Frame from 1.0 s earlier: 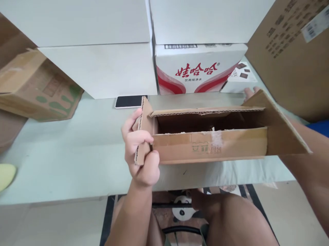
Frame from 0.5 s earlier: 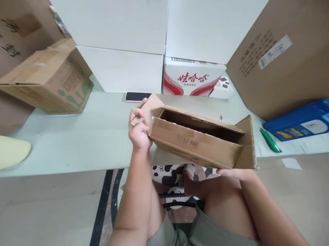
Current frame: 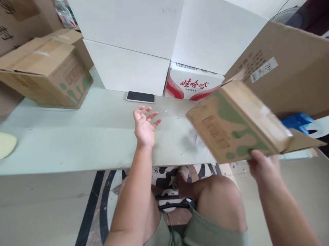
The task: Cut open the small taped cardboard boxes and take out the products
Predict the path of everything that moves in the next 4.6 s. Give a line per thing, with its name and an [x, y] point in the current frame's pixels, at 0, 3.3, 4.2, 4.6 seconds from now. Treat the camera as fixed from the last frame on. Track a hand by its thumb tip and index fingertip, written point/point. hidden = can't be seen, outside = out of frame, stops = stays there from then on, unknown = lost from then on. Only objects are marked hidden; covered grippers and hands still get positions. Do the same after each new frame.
narrow cardboard box with green print: [239, 123] [226, 89] stops
wide cardboard box with green print: [51, 72] [51, 72] [69, 83] [87, 87]
left hand: [146, 117]/[143, 108] [141, 114]/[141, 116] [69, 123]/[74, 133] [48, 129]/[56, 135]
right hand: [244, 148]/[262, 131] [185, 142]/[184, 139] [26, 79]/[27, 79] [72, 88]/[77, 92]

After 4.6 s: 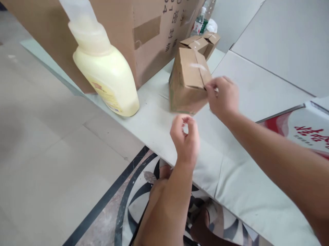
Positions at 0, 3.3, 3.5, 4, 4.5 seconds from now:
wide cardboard box with green print: [189, 82] hidden outside hidden hidden
right hand: [207, 85]/[205, 89] outside [297, 203]/[286, 197] outside outside

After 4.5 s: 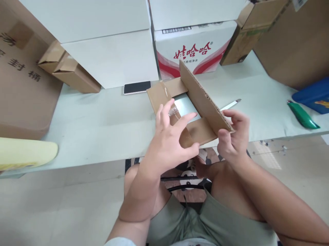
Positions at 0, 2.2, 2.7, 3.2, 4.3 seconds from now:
wide cardboard box with green print: [188, 109] [181, 129] [183, 127] [172, 124] [166, 124]
light blue product box: [186, 107] [186, 107] [186, 107] hidden [176, 115]
left hand: [194, 144]/[198, 117] [155, 122]/[158, 127] [145, 123]/[144, 125] [143, 124]/[140, 126] [151, 119]/[147, 126]
right hand: [214, 133]/[220, 114] [221, 140]/[202, 138] [191, 140]/[185, 129] unknown

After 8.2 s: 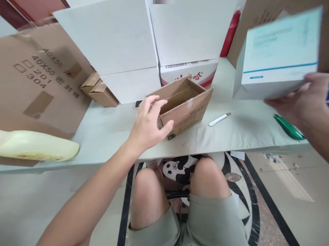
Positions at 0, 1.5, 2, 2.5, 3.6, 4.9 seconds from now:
wide cardboard box with green print: [182, 107] [259, 187] [257, 78] [219, 69] stops
small plain cardboard box: [105, 95] [105, 95] [105, 95] [105, 95] [100, 103] [105, 104]
left hand: [170, 121]/[169, 105] [188, 177]/[186, 159] [173, 125]/[172, 124] [178, 123]/[178, 127] [127, 123]/[125, 127] [110, 128]/[110, 132]

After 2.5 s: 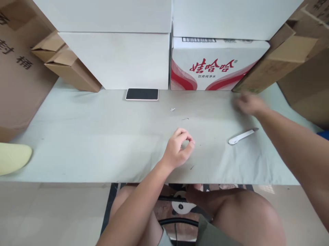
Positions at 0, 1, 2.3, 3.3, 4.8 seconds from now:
small plain cardboard box: [73, 71] [62, 87] [69, 90] [166, 138] [215, 155]
left hand: [194, 142]/[192, 146] [109, 131]/[105, 141] [75, 140]/[72, 152] [132, 129]/[134, 123] [179, 156]/[179, 144]
right hand: [231, 105]/[231, 99] [45, 81]/[62, 74] [84, 85]/[87, 91] [227, 139]/[232, 138] unknown

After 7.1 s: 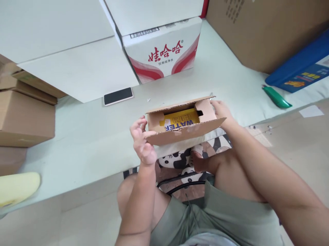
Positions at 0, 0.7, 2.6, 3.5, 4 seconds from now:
small plain cardboard box: [181, 123] [177, 126] [176, 120] [181, 117] [190, 102]
yellow product box: [180, 121] [180, 121] hidden [161, 85] [118, 110]
left hand: [145, 144]/[157, 135] [126, 136]/[140, 135] unknown

